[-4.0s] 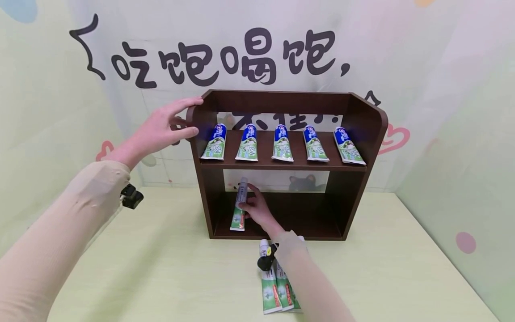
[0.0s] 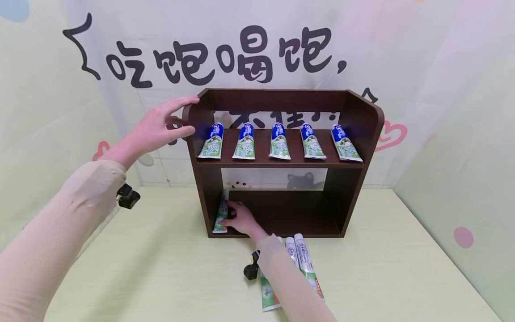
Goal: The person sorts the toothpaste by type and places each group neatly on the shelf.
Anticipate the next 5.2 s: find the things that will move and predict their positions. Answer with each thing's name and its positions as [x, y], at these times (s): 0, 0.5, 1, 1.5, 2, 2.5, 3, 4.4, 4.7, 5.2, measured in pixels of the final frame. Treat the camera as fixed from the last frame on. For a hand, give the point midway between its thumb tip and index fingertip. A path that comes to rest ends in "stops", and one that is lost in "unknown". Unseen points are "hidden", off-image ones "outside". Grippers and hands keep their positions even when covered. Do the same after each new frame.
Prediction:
right hand: [216, 211] [216, 212] [216, 205] [219, 197] [226, 199] [242, 210] [264, 223] [293, 247] [294, 251] [293, 254]

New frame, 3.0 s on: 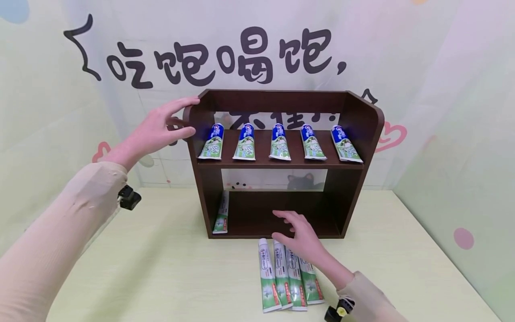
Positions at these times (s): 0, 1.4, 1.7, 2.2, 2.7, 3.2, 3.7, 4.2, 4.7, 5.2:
white and green toothpaste tube: [307, 270] [307, 270] [307, 270] [307, 270] [305, 269] [306, 270] [307, 260] [291, 244] [275, 230] [265, 224]
right hand: [264, 223] [293, 248] [294, 251] [293, 255] [290, 256] [291, 257] [290, 247] [278, 230] [264, 218] [254, 212]

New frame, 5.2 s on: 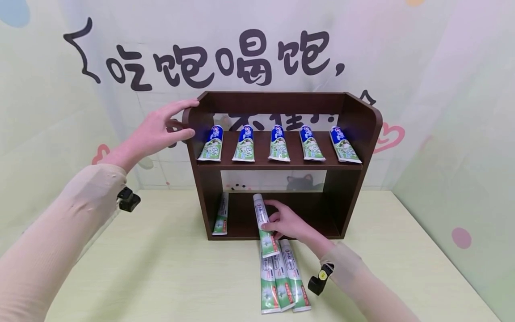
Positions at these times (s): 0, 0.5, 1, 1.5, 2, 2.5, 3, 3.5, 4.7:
white and green toothpaste tube: [265, 225] [259, 220] [254, 212] [246, 206] [244, 206] [244, 210] [244, 211] stops
right hand: [253, 214] [249, 208] [245, 200] [238, 194] [237, 195] [237, 198] [236, 200] [234, 208] [235, 210]

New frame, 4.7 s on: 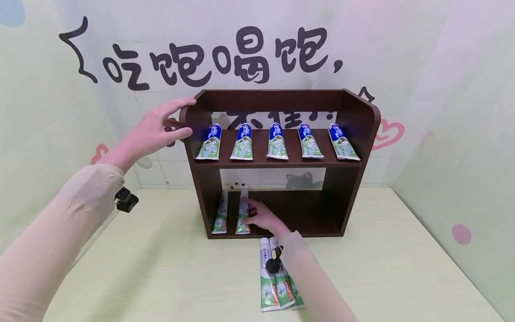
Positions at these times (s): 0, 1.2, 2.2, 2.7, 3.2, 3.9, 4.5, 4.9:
white and green toothpaste tube: [294, 288] [294, 288] [294, 288] [294, 288] [294, 288] [294, 288] [294, 288] [292, 271]
right hand: [234, 209] [234, 210] [234, 209] [238, 207] [263, 212] [277, 235] [279, 256] [279, 260]

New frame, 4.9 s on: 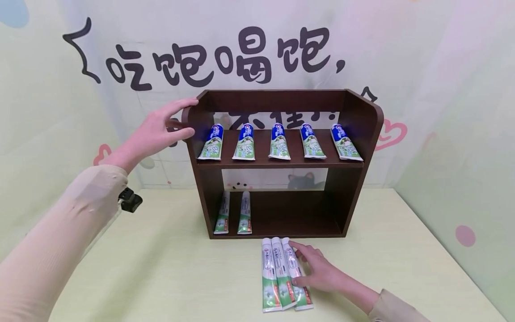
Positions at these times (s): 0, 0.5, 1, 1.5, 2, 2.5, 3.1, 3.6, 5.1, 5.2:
white and green toothpaste tube: [295, 273] [297, 270] [298, 272] [298, 270] [293, 257] [288, 240] [280, 220] [273, 212] stops
right hand: [281, 260] [283, 260] [282, 262] [282, 259] [279, 247] [276, 230] [271, 210] [265, 202] [261, 205] [261, 206]

